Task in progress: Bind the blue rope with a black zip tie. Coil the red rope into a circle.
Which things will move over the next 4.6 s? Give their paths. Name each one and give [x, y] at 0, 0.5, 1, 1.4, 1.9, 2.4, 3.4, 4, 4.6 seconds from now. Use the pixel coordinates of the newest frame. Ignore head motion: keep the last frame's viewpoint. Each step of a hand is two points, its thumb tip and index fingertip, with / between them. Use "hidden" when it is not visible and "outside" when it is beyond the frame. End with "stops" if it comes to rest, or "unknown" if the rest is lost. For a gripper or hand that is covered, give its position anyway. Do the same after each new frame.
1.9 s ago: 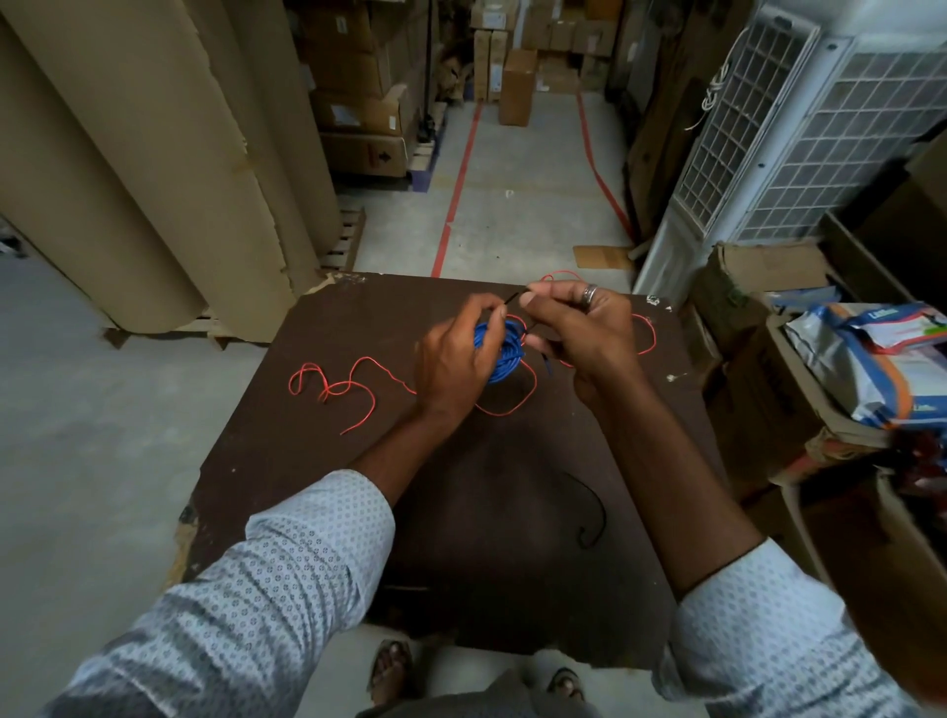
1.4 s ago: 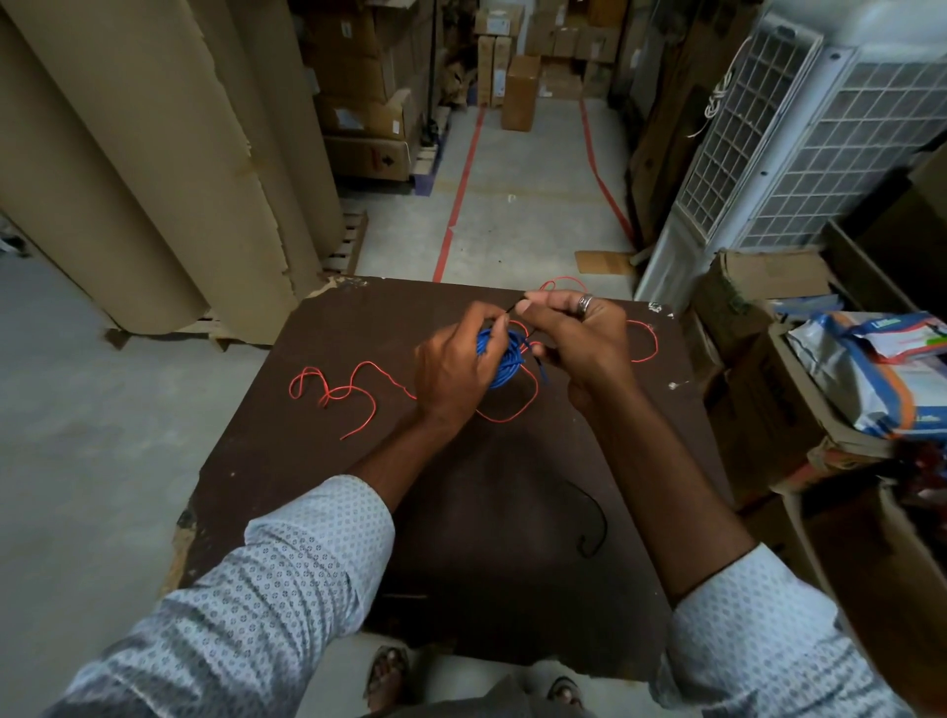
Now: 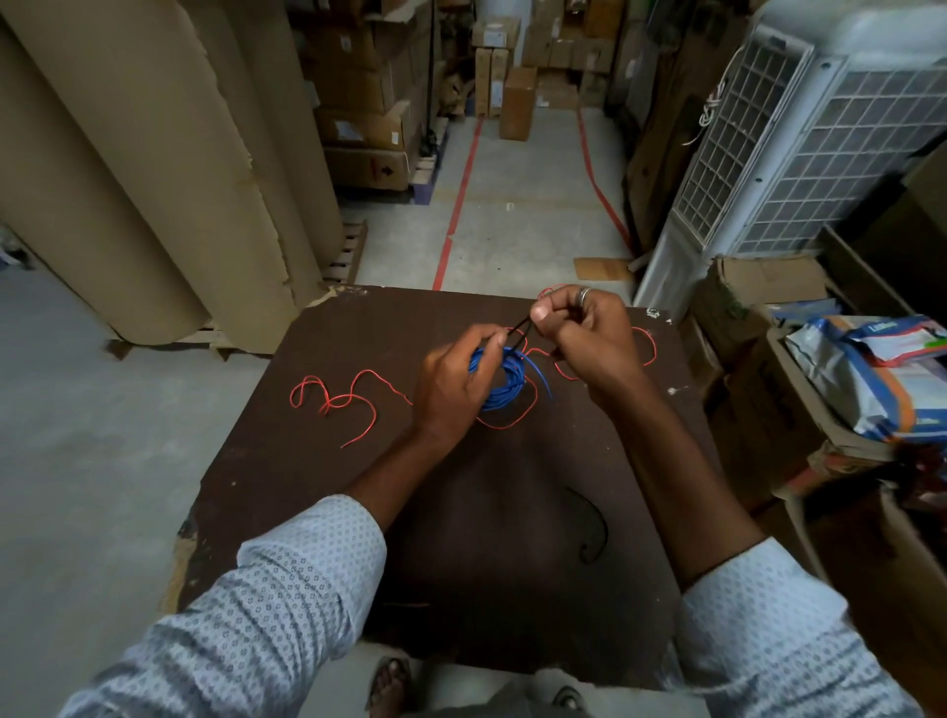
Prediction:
blue rope coil: [499, 376] [487, 381] [508, 385] [532, 406] [511, 406] [569, 421] [686, 491] [690, 522] [690, 517]
black zip tie: [519, 326] [539, 323] [564, 313] [570, 343] [542, 350] [626, 358] [724, 440] [705, 469] hidden
left hand: [493, 335]/[497, 332] [474, 336]/[479, 347] [512, 351]/[515, 347] [529, 380]/[537, 368] [503, 373]/[511, 369] [568, 389]/[574, 382] [668, 473]/[669, 471] [684, 517]/[672, 514] [640, 431]/[614, 462]
right hand: [539, 312]/[534, 317] [580, 298]/[576, 299] [603, 276]/[596, 272] [591, 331]/[587, 310] [570, 338]/[558, 331] [594, 381]/[599, 389] [708, 483]/[715, 484] [713, 514]/[707, 506] [712, 435]/[711, 447]

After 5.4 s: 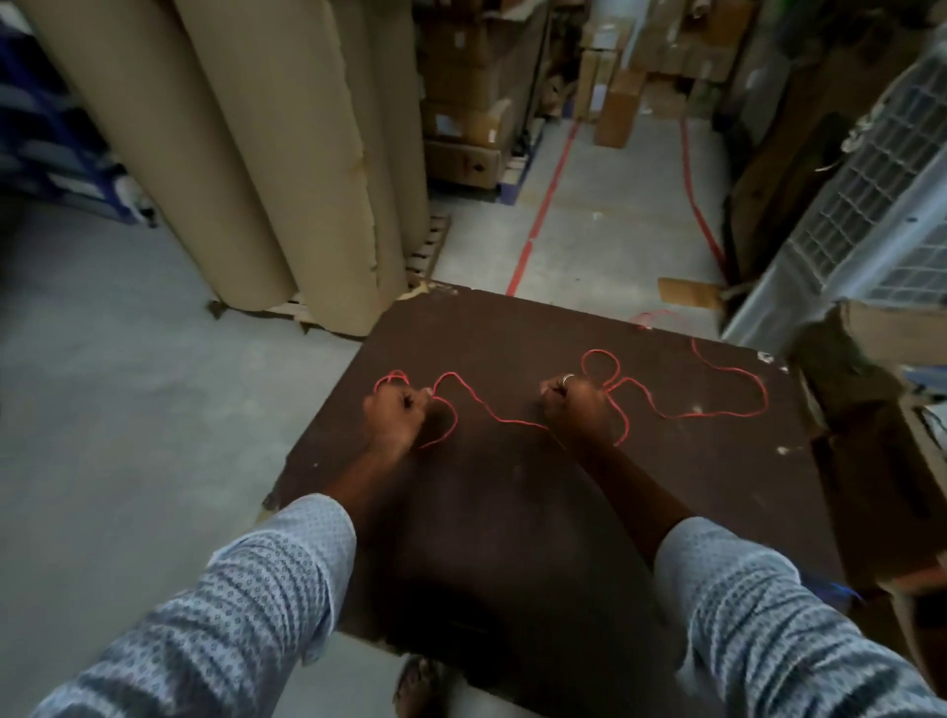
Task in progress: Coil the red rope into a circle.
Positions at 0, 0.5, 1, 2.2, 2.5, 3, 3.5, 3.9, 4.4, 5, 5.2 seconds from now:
red rope: [533, 425] [565, 443] [567, 436] [557, 328] [590, 338] [581, 340] [604, 313] [622, 363] [607, 435] [604, 403] [622, 384]
left hand: [425, 391]/[410, 423] [375, 417]/[372, 441] [404, 405]/[406, 410] [382, 402]/[383, 400] [422, 414]/[430, 409] [481, 378]/[472, 384] [453, 362]/[458, 368] [461, 431]/[461, 445] [523, 380]/[541, 381] [590, 381]/[612, 374] [628, 346]/[654, 349]
right hand: [549, 392]/[542, 401] [438, 406]/[442, 404] [425, 427]/[426, 425] [641, 312]/[630, 314] [710, 307]/[702, 311] [695, 303]/[686, 325] [745, 313]/[740, 313] [828, 314]/[824, 323] [644, 371]/[635, 350] [651, 292]/[634, 291] [656, 294]/[642, 315]

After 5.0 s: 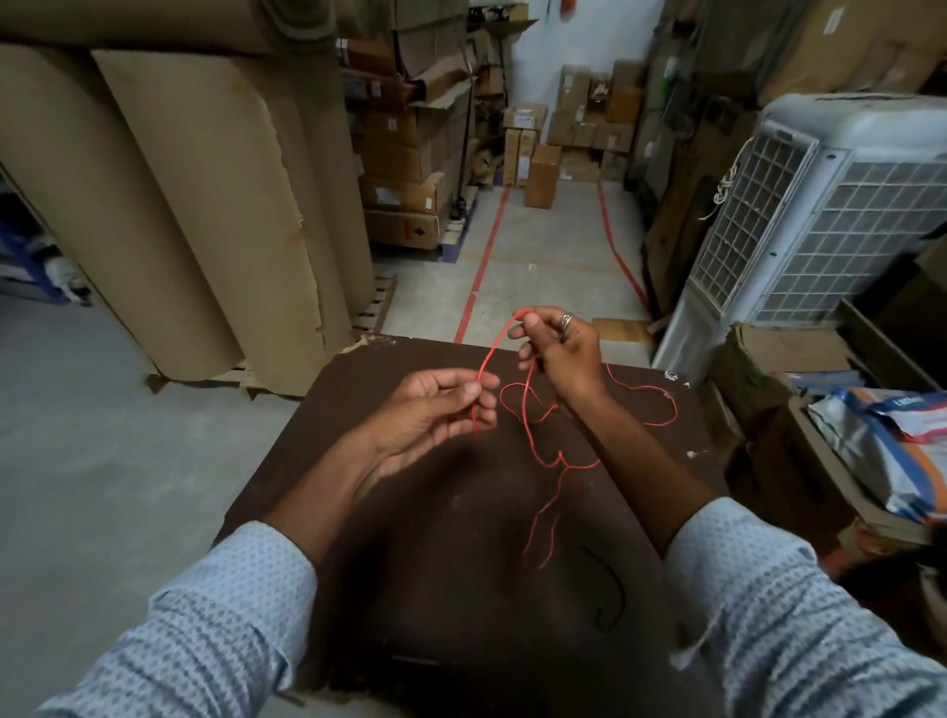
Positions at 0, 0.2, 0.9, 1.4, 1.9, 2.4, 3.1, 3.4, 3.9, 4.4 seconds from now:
red rope: [533, 429] [548, 410] [559, 415] [577, 317] [504, 328] [550, 319] [507, 298] [495, 312] [520, 302] [479, 244]
left hand: [478, 393]/[497, 387] [500, 360]/[517, 360] [451, 268]/[467, 279] [547, 291]/[564, 311] [463, 238]/[484, 239] [527, 330]/[538, 352] [495, 255]/[513, 250] [479, 253]/[500, 255] [512, 292]/[539, 308] [464, 208]/[489, 204]
right hand: [528, 320]/[517, 320] [534, 322]/[528, 340] [532, 340]/[522, 363] [585, 251]/[574, 266] [511, 341]/[499, 380] [582, 271]/[577, 312] [514, 347]/[508, 382] [515, 349]/[527, 381] [564, 227]/[548, 256] [499, 293]/[489, 321]

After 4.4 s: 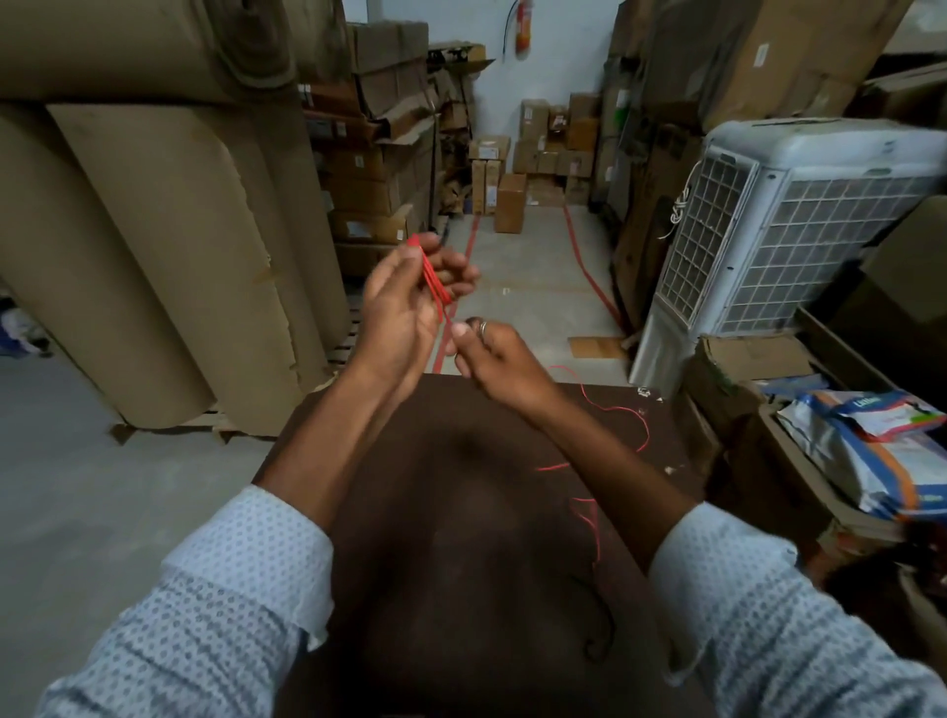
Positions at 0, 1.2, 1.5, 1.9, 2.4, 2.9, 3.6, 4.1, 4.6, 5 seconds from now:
red rope: [435, 284] [425, 303] [384, 324] [464, 342] [394, 275] [460, 344] [354, 269] [457, 333] [423, 251] [433, 295]
left hand: [416, 251]/[440, 246] [404, 270]/[432, 266] [373, 276]/[392, 275] [451, 340]/[478, 360] [378, 244]/[402, 235] [446, 334]/[451, 375] [347, 250]/[353, 236] [440, 328]/[458, 356] [402, 226]/[439, 207] [420, 291]/[439, 303]
right hand: [460, 329]/[451, 358] [465, 353]/[455, 376] [449, 367]/[448, 406] [510, 225]/[498, 258] [450, 356]/[443, 389] [494, 315]/[497, 330] [452, 374]/[442, 400] [499, 292]/[494, 326] [477, 338]/[470, 376] [443, 359]/[437, 394]

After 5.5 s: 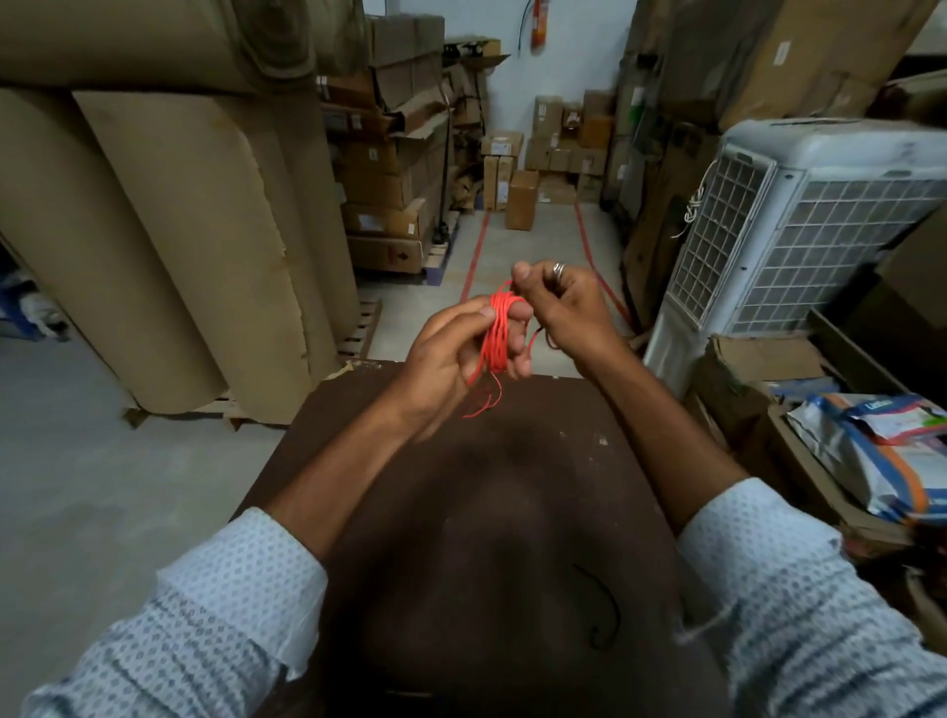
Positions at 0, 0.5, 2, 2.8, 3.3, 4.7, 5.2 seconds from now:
red rope: [497, 332] [427, 266] [463, 284] [484, 308] [407, 197] [405, 270] [473, 319]
left hand: [493, 312]/[528, 316] [415, 245]/[436, 231] [450, 263]/[482, 254] [476, 284]/[511, 307] [391, 169]/[430, 166] [392, 250]/[419, 251] [465, 291]/[494, 319]
right hand: [518, 268]/[517, 304] [468, 363]/[460, 356] [485, 324]/[472, 355] [518, 209]/[516, 232] [466, 323]/[448, 357] [424, 350]/[431, 379] [515, 228]/[515, 255]

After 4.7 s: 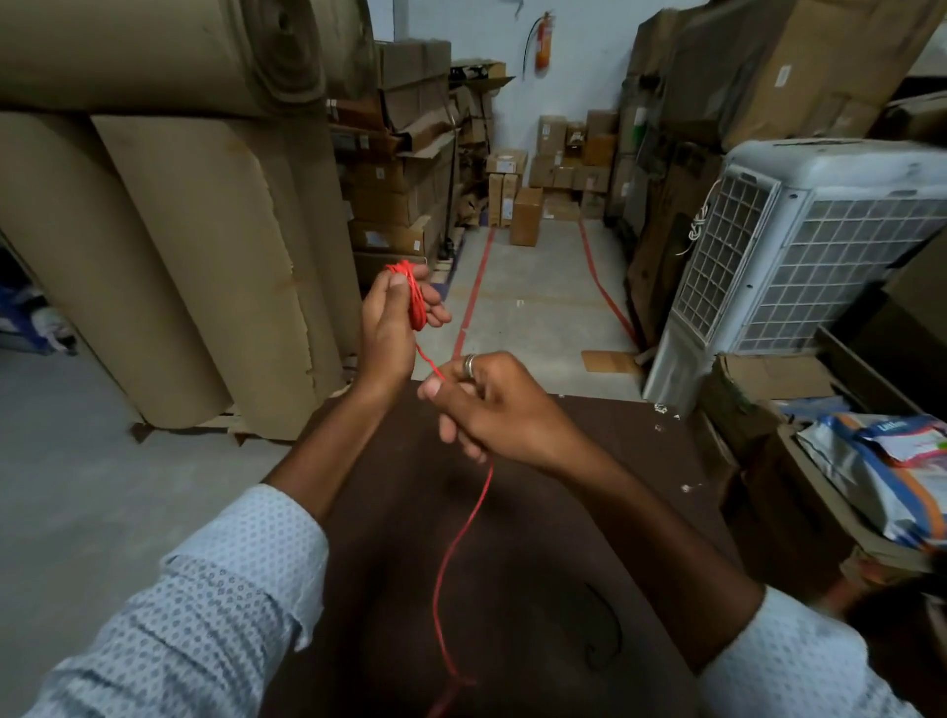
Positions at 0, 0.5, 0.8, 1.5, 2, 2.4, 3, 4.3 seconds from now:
red rope: [413, 296] [481, 345] [473, 316] [487, 345] [480, 338] [437, 339] [481, 356] [491, 411]
left hand: [400, 275]/[427, 276] [473, 318]/[502, 345] [461, 286]/[500, 305] [471, 315]/[510, 345] [429, 291]/[517, 317] [420, 298]/[462, 313] [454, 319]/[498, 360] [476, 364]/[507, 432]
right hand: [431, 378]/[438, 406] [523, 255]/[523, 281] [497, 349]/[491, 377] [515, 303]/[527, 327] [508, 342]/[504, 379] [445, 423]/[461, 456] [536, 349]/[524, 348] [507, 392]/[504, 387]

